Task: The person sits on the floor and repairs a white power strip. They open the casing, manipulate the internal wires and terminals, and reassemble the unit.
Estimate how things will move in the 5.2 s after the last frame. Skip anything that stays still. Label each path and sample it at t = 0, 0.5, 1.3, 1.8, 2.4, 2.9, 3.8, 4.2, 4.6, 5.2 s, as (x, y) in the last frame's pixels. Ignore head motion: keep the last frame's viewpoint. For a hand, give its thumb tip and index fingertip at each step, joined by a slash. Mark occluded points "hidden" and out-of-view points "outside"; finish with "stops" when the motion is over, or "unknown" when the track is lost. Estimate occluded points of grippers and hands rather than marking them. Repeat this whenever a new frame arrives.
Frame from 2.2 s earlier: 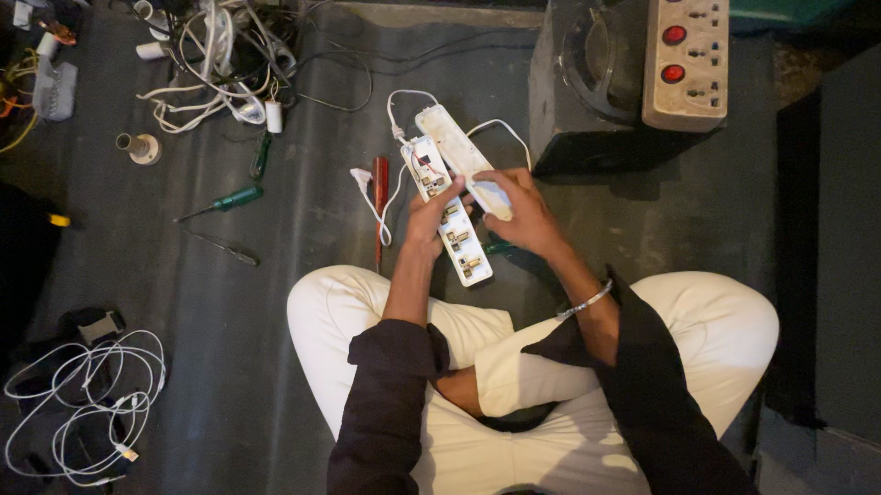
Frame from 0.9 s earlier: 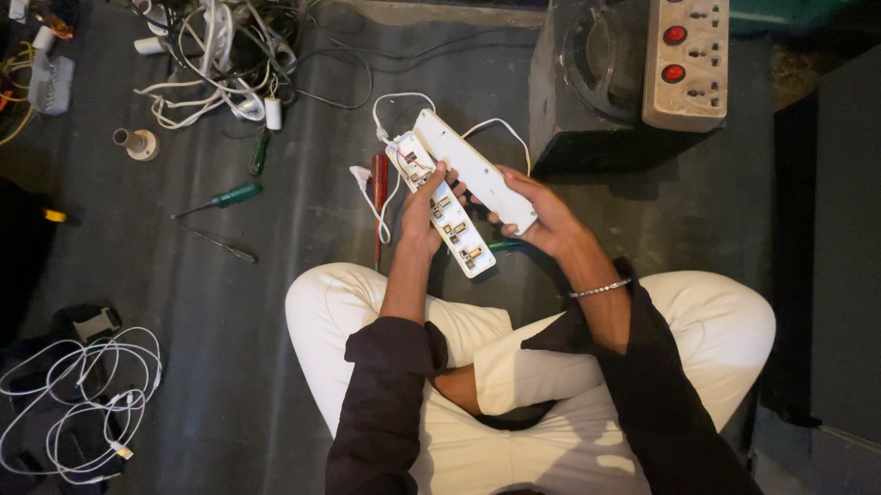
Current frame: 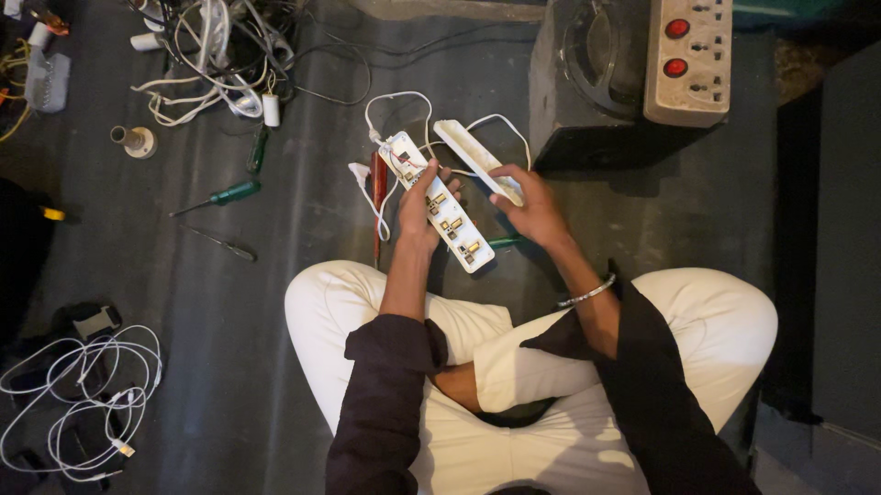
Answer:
white power strip back cover: (479, 164) (479, 154) (502, 162) (508, 159) (514, 164) stops
left hand: (432, 165)/(440, 168) (432, 165)/(440, 168) (408, 161)/(429, 164) stops
right hand: (491, 198)/(492, 175) (502, 207)/(500, 169) (514, 204)/(521, 157) (511, 199)/(517, 169) (471, 205)/(458, 182) (466, 214)/(451, 192) (464, 219)/(448, 189) (463, 222)/(453, 183) stops

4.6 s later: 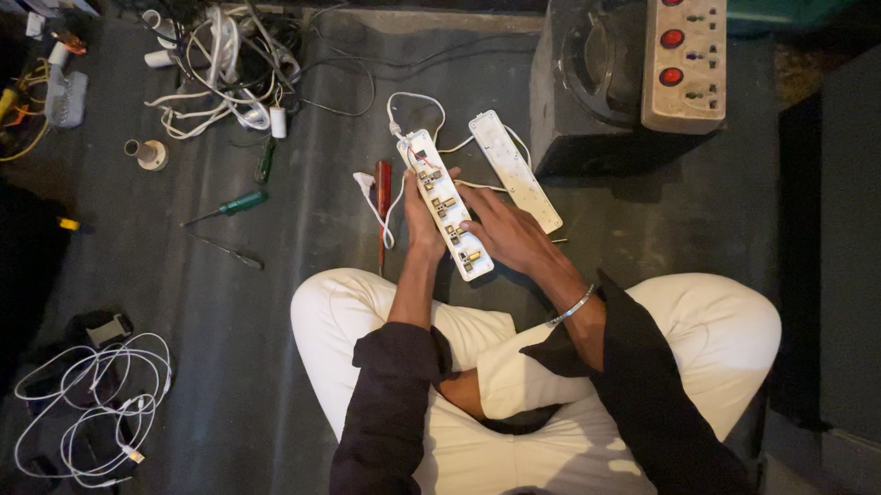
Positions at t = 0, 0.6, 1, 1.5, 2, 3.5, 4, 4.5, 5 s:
white power strip body with exposed terminals: (445, 205) (445, 206) (445, 204) (443, 205) (439, 205) (427, 199) stops
left hand: (406, 171)/(442, 162) (413, 170)/(440, 166) (404, 170)/(440, 163) (412, 169)/(432, 162) (405, 170)/(426, 161) (395, 165)/(425, 158) stops
right hand: (463, 228)/(459, 186) (461, 230)/(460, 186) (465, 229)/(451, 195) (459, 244)/(445, 228) (470, 236)/(444, 223) (475, 208)/(466, 197) (465, 228)/(456, 217) (458, 238)/(456, 221) (462, 231)/(456, 221)

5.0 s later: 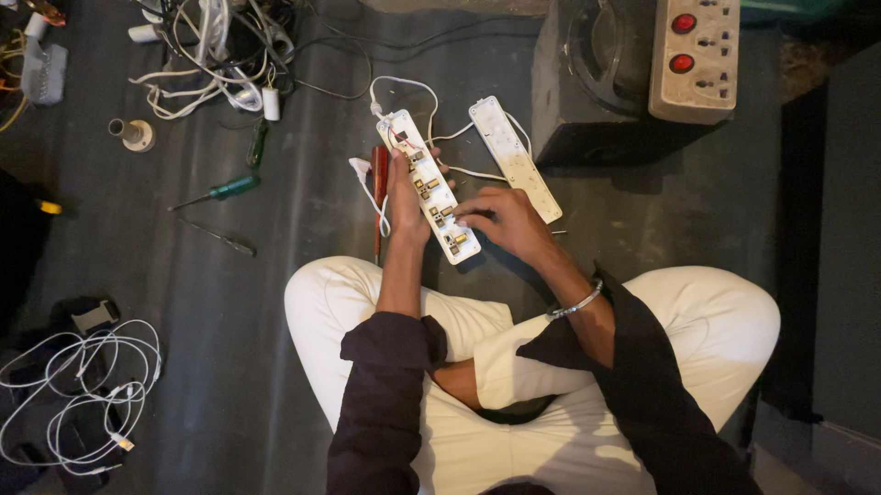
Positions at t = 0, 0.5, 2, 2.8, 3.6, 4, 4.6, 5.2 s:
white power strip body with exposed terminals: (428, 187) (429, 187) (429, 187) (430, 186) (432, 186) (440, 189) (456, 200) (457, 200)
left hand: (394, 152)/(421, 143) (394, 153)/(418, 142) (394, 152)/(418, 142) (397, 152)/(423, 143) (402, 151)/(431, 143) (408, 154)/(447, 153) (423, 161)/(467, 169) (425, 165)/(456, 164)
right hand: (463, 222)/(456, 211) (463, 226)/(456, 219) (461, 220)/(453, 207) (464, 219)/(459, 203) (464, 205)/(458, 189) (477, 181)/(469, 175) (484, 168)/(472, 167) (466, 188)/(468, 174)

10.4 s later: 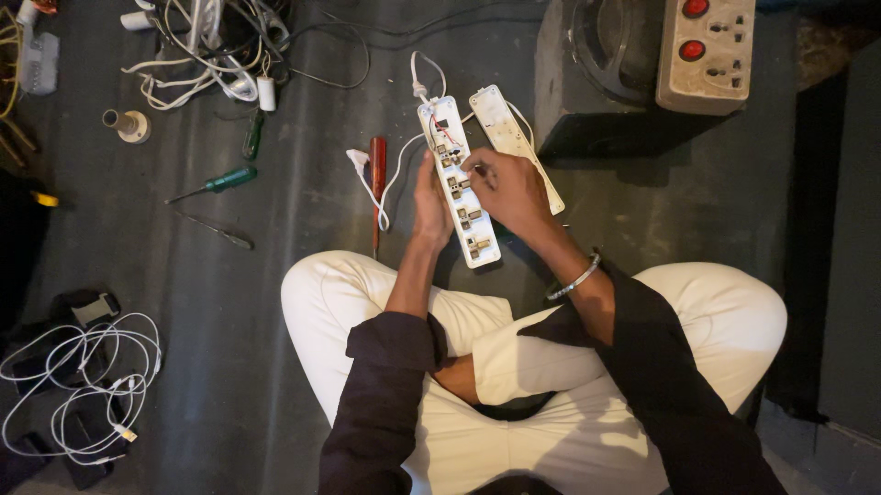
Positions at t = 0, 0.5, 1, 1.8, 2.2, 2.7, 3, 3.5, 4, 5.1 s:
left hand: (427, 156)/(457, 149) (445, 153)/(454, 144) (452, 154)/(455, 148) (443, 153)/(458, 150) (451, 161)/(458, 146) (457, 168)/(460, 146) (459, 168)/(462, 144) (464, 166)/(467, 144) stops
right hand: (469, 176)/(467, 166) (491, 150)/(501, 136) (490, 148)/(498, 137) (481, 159)/(474, 139) (479, 160)/(475, 139) (480, 156)/(472, 142) (478, 160)/(469, 147) (479, 159)/(473, 146) (479, 161)/(475, 150) (483, 158)/(481, 150)

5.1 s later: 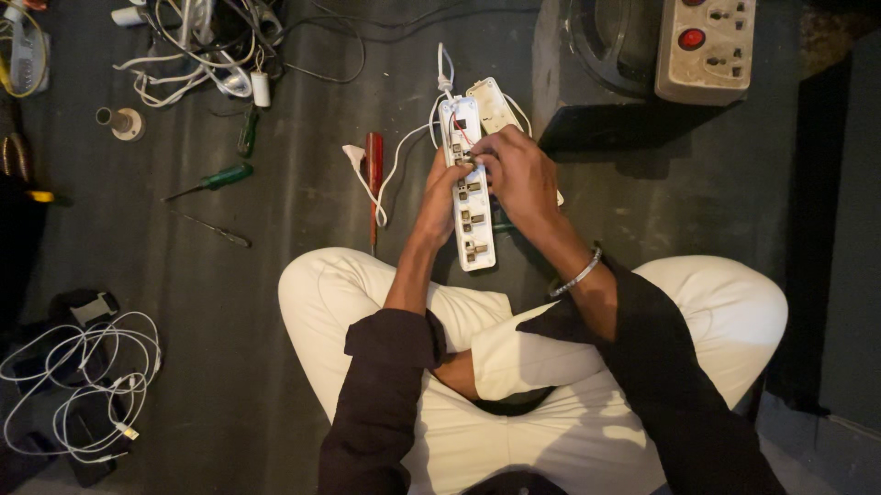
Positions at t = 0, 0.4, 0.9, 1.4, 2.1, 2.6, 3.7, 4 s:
left hand: (465, 168)/(470, 142) (468, 169)/(472, 141) (469, 171)/(473, 150) (467, 169)/(470, 139) (461, 169)/(466, 140) (437, 152)/(473, 152) stops
right hand: (481, 158)/(479, 149) (484, 156)/(484, 147) (481, 161)/(479, 152) (486, 170)/(472, 153) (488, 170)/(473, 148) (479, 162)/(472, 149) (461, 178)/(468, 162) (462, 178)/(466, 164)

